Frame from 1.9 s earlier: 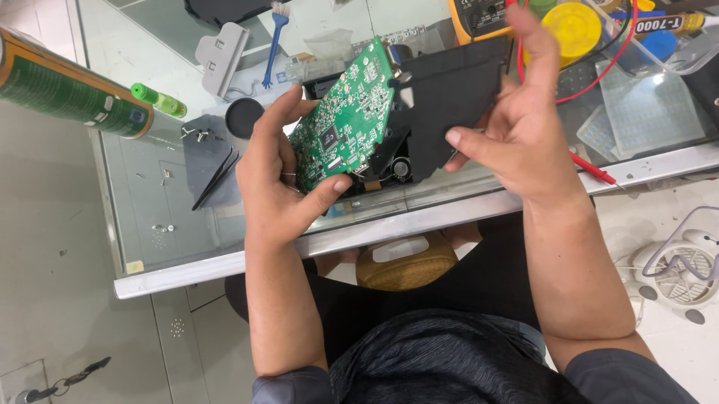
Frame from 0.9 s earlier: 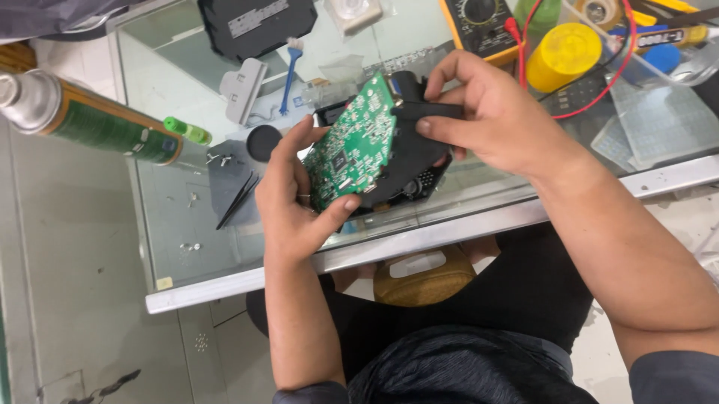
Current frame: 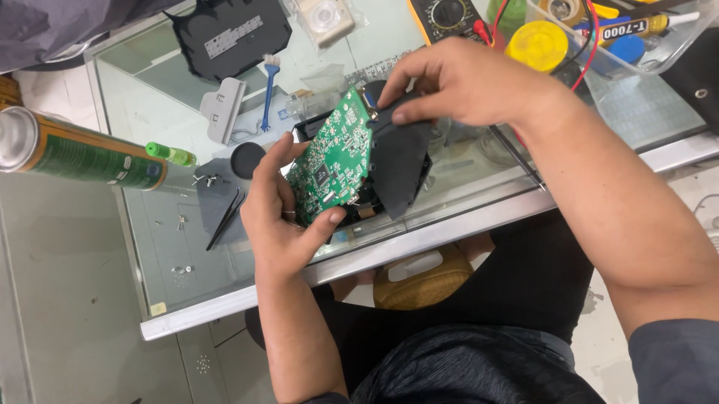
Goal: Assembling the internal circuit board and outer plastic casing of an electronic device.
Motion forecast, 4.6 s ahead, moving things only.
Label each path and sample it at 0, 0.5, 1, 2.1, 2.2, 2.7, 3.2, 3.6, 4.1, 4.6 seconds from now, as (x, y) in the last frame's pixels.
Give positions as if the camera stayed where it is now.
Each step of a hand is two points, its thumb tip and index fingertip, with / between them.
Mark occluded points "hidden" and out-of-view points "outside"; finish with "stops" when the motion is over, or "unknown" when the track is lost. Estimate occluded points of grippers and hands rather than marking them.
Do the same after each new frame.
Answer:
black plastic inner cover plate: (399, 155) (466, 124) (417, 156) (433, 155) (424, 165) (398, 170) (400, 168) (408, 174) (412, 142) (395, 167)
right hand: (393, 121)/(383, 107) (453, 75)/(470, 17) (382, 111)/(371, 98) (474, 142)/(467, 141) (465, 151)/(451, 150) (436, 158)/(431, 157) (435, 175)/(427, 128) (449, 157)/(442, 148) (456, 135)/(465, 126) (417, 163)/(424, 153)

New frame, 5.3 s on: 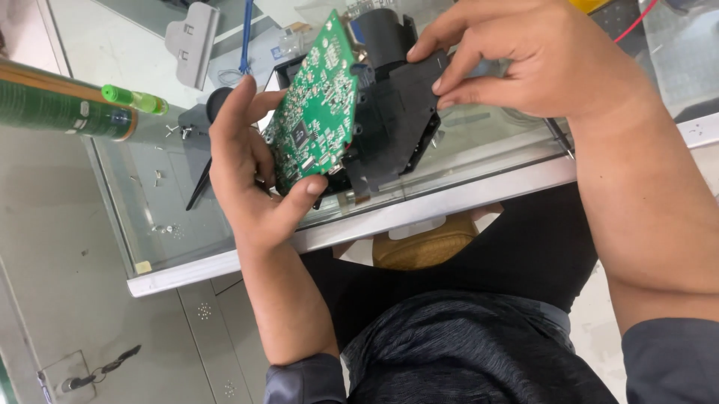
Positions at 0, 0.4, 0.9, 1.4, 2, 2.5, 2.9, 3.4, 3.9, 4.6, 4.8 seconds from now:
green circuit board: (315, 112) (316, 112) (319, 112) (336, 109) (336, 113) (335, 112) (336, 112) (333, 119) (328, 122) stops
black plastic inner cover plate: (395, 121) (391, 119) (384, 121) (390, 133) (393, 123) (405, 116) (404, 115) (403, 135) hidden hidden hidden
left hand: (315, 176)/(245, 88) (317, 181)/(248, 91) (318, 175)/(248, 87) (338, 165)/(271, 76) (339, 168)/(272, 78) (339, 171)/(271, 77) (339, 172)/(273, 75) (337, 177)/(270, 77) (332, 179)/(263, 81) stops
right hand: (438, 100)/(445, 89) (439, 94)/(446, 78) (417, 100)/(409, 93) (418, 103)/(400, 115) (418, 87)/(407, 95) (423, 82)/(403, 102) (418, 86)/(402, 93) (411, 128)/(415, 105) (366, 198)/(344, 173) (364, 198)/(346, 174) (365, 196)/(351, 174)

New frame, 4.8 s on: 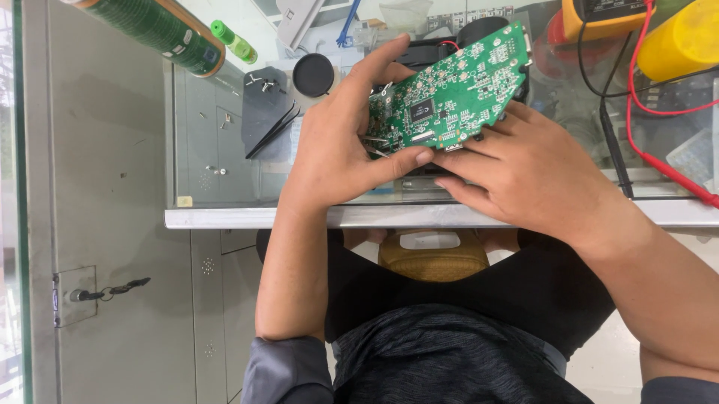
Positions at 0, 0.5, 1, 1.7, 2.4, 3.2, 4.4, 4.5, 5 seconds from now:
green circuit board: (448, 97) (446, 97) (447, 98) (446, 96) (446, 96) (431, 86) (426, 77) (424, 79) (412, 78)
black plastic inner cover plate: hidden hidden hidden hidden hidden (450, 141) (465, 117) (461, 120) (452, 126)
left hand: (431, 152)/(401, 46) (430, 151)/(401, 46) (431, 150)/(402, 46) (430, 150)/(398, 44) (428, 150)/(399, 46) (408, 138)/(381, 37) (375, 123)/(387, 23) (380, 128)/(387, 24) (374, 131)/(376, 24)
right hand: (440, 179)/(435, 154) (429, 169)/(416, 162) (475, 158)/(427, 146) (447, 146)/(415, 146) (460, 144)/(413, 152) (479, 136)/(445, 131) (494, 114)/(486, 117) (480, 108)/(476, 120) (472, 122)/(445, 106)

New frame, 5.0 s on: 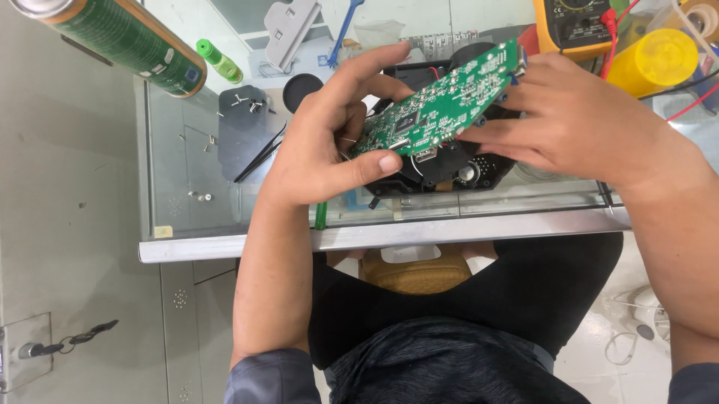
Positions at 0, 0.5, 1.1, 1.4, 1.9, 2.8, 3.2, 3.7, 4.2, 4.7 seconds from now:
black plastic inner cover plate: (458, 148) (472, 133) (502, 105) (484, 121) (459, 149) (449, 158) (466, 132) (453, 141) (452, 151) (461, 152)
right hand: (476, 144)/(452, 130) (502, 113)/(458, 131) (486, 114)/(514, 100) (475, 131)/(469, 130) (505, 142)/(455, 157) (485, 155)/(449, 149) (578, 75)/(518, 94) (534, 115)/(469, 129) (483, 147)/(473, 127) (435, 189)/(414, 179)

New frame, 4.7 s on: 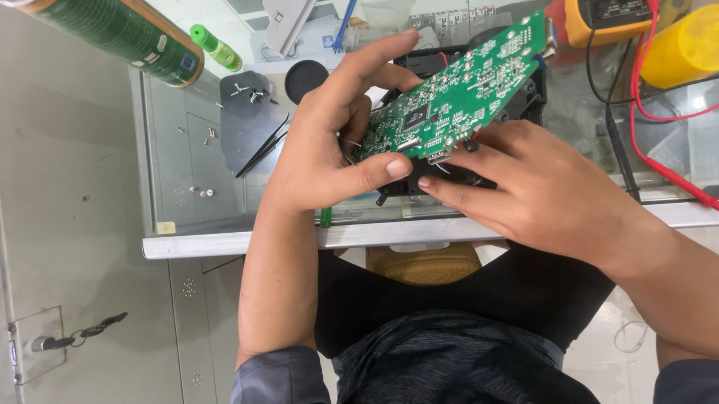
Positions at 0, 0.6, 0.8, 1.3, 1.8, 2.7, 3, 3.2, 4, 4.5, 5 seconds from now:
black plastic inner cover plate: (477, 151) (467, 161) (470, 163) (467, 163) (473, 163) (470, 159) (449, 165) (457, 161) (452, 167) (474, 150) (463, 148)
right hand: (447, 192)/(424, 181) (438, 204)/(430, 180) (431, 202)/(425, 171) (433, 198)/(428, 173) (432, 201)/(428, 170) (437, 198)/(435, 174) (442, 203)/(444, 165) (439, 191)/(446, 123) (429, 196)/(461, 147) (522, 150)/(524, 115) (531, 133)/(483, 142)

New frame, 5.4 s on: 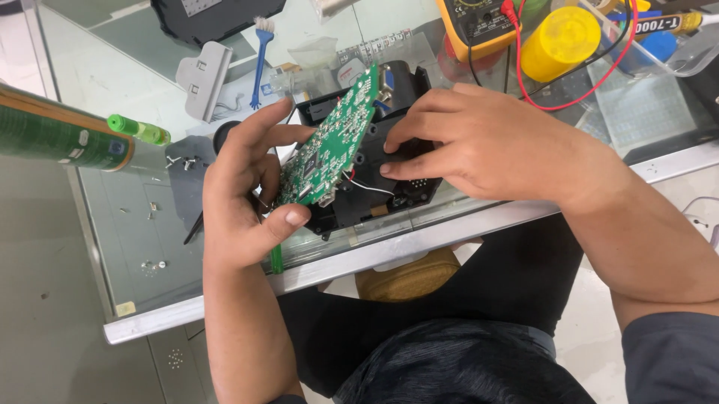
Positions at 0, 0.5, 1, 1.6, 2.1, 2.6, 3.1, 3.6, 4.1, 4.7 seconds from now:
black plastic inner cover plate: (371, 174) (371, 184) (369, 188) (378, 177) (387, 163) (387, 163) (384, 163) (384, 162) (383, 162) (378, 172)
right hand: (432, 151)/(384, 170) (413, 180)/(380, 165) (392, 175)/(378, 173) (402, 152)/(378, 154) (423, 151)/(411, 110) (420, 152)/(401, 124) (418, 141)/(400, 125) (414, 139)/(399, 120) (407, 140)/(397, 124) (387, 225)/(351, 210)

